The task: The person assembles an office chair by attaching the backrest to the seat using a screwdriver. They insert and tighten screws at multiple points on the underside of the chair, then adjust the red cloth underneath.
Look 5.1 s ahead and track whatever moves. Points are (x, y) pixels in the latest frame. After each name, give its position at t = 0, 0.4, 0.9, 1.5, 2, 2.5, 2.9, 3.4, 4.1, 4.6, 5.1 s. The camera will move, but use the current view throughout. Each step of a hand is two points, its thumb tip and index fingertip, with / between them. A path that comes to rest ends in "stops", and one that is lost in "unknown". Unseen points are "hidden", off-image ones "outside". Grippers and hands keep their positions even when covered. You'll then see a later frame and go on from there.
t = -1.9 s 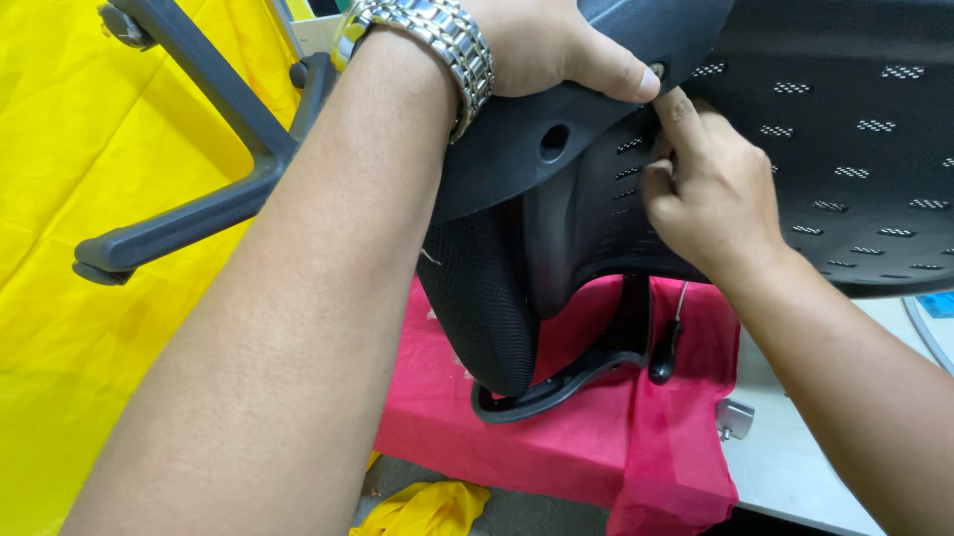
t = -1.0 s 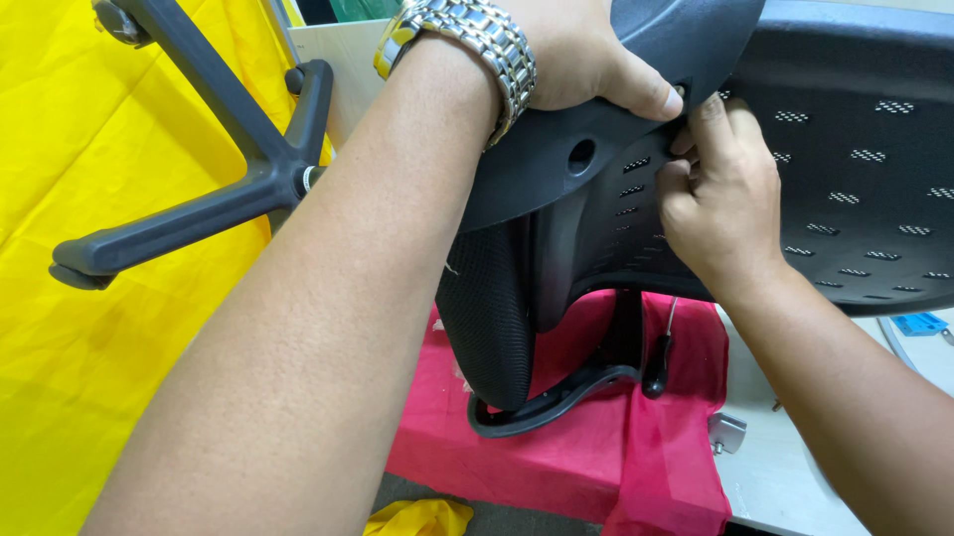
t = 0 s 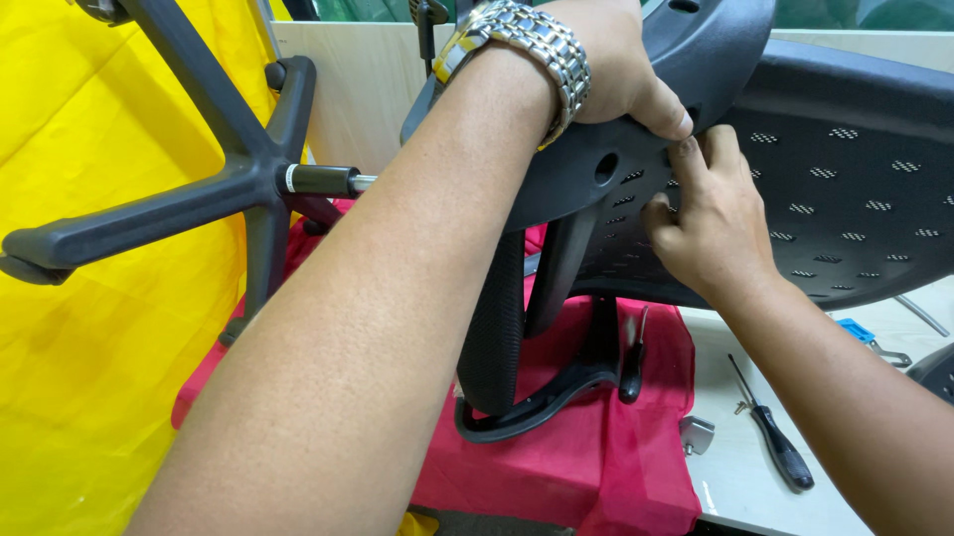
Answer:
small silver screw: (644, 306) (611, 459) (611, 459) (610, 434) (653, 314) (707, 144) hidden hidden hidden hidden hidden
black plastic loop armrest: (626, 116) (635, 116) (632, 121) (629, 128) (631, 129) (618, 135) (607, 140) (601, 139) (613, 137) (621, 136) (622, 136)
right hand: (659, 206)/(672, 146) (658, 194)/(674, 138) (726, 398)/(711, 371) (615, 446)/(616, 437) (672, 317)/(657, 305) (710, 145)/(707, 140) (688, 133)/(721, 130) (687, 132)/(728, 107) (686, 126)/(700, 134) (689, 120)/(746, 112) (692, 125)/(682, 97)

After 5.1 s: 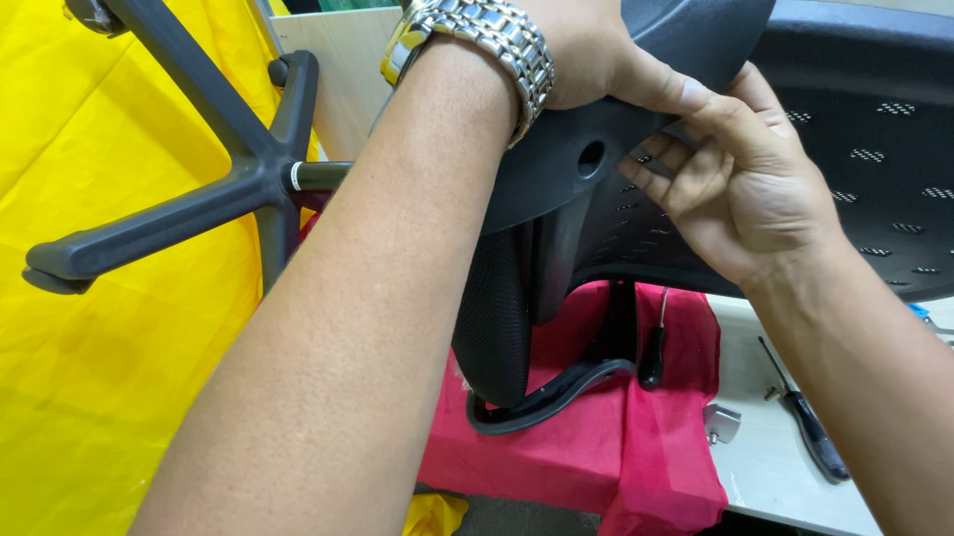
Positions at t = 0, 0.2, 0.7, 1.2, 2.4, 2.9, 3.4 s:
black perforated chair backrest: (827, 171) (827, 171) (827, 171) (827, 171) (807, 148) (798, 144) (818, 140)
black plastic loop armrest: (614, 112) (614, 116) (615, 110) (620, 114) (638, 116) (632, 120) (630, 112)
left hand: (703, 109)/(615, 46) (701, 115)/(606, 40) (694, 103)/(617, 24) (690, 105)/(617, 32) (702, 108)/(633, 45) (694, 109)/(626, 56) (694, 109)/(622, 18)
right hand: (691, 94)/(681, 62) (696, 93)/(673, 72) (683, 152)/(676, 115) (680, 173)/(679, 130) (674, 180)/(682, 114) (682, 172)/(698, 89) (694, 170)/(715, 82)

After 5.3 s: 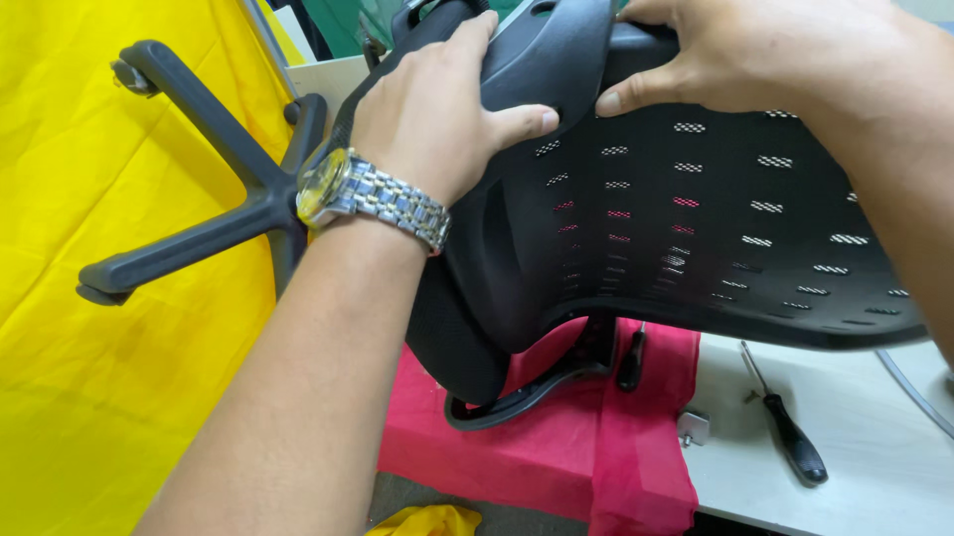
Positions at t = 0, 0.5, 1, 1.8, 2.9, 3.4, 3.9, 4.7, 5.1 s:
black perforated chair backrest: (730, 201) (751, 195) (684, 213) stops
black plastic loop armrest: (514, 89) (506, 131) (508, 127) (510, 118) (522, 109) (528, 116) (539, 114) (525, 118) (528, 123)
left hand: (553, 119)/(483, 11) (564, 119)/(492, 51) (579, 98)/(526, 34) (560, 58)/(544, 70) (567, 46)/(556, 72) (592, 48)/(602, 65) (596, 52)/(597, 66) (583, 59)/(551, 67) (589, 56)/(556, 72)
right hand: (615, 113)/(634, 22) (634, 103)/(639, 15) (627, 100)/(635, 107) (562, 103)/(558, 119) (542, 161)/(542, 77) (558, 129)/(530, 104) (576, 102)/(574, 85) (574, 83)/(544, 84) (579, 109)/(555, 112)

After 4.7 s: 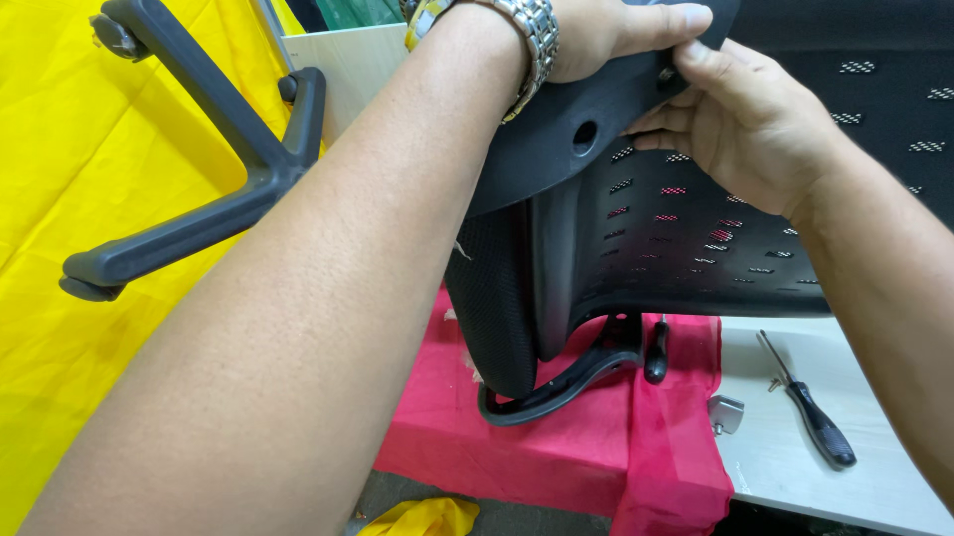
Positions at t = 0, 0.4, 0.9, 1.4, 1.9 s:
black perforated chair backrest: (775, 208) (775, 208) (775, 208) (767, 176) (762, 173)
left hand: (696, 22)/(634, 37) (705, 19)/(639, 42) (701, 13)/(644, 36) (701, 18)/(643, 24) (707, 33)/(637, 12)
right hand: (688, 46)/(637, 50) (685, 75)/(644, 82) (677, 68)/(721, 24) (718, 97)/(761, 4) (699, 99)/outside

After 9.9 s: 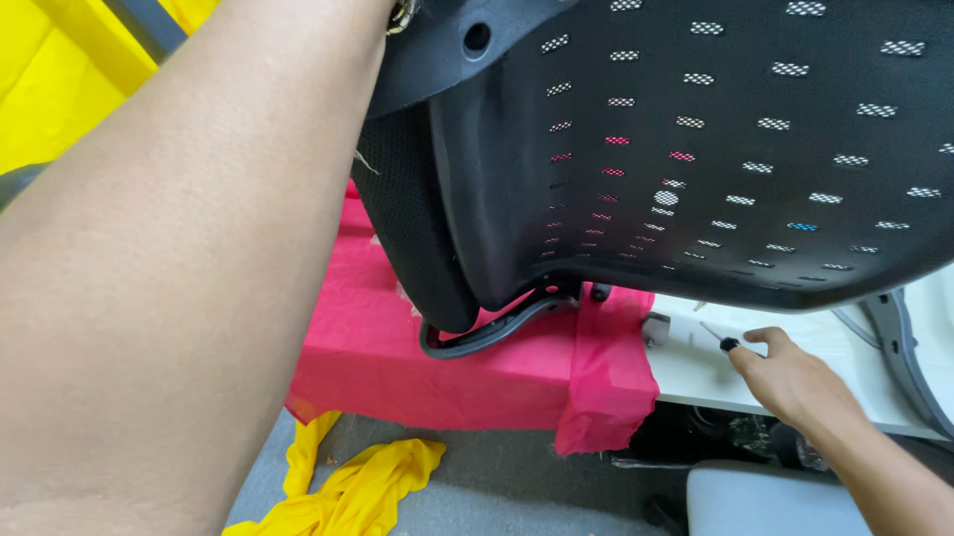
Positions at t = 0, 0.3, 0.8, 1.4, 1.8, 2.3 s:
large black-handled screwdriver: (741, 354) (769, 183) (533, 126) (515, 110) (527, 112) (514, 122)
right hand: (739, 353)/(759, 333) (802, 244)/(759, 168) (664, 206)/(668, 83) (637, 182)/(670, 81) (638, 171)/(667, 87) (619, 187)/(639, 96)

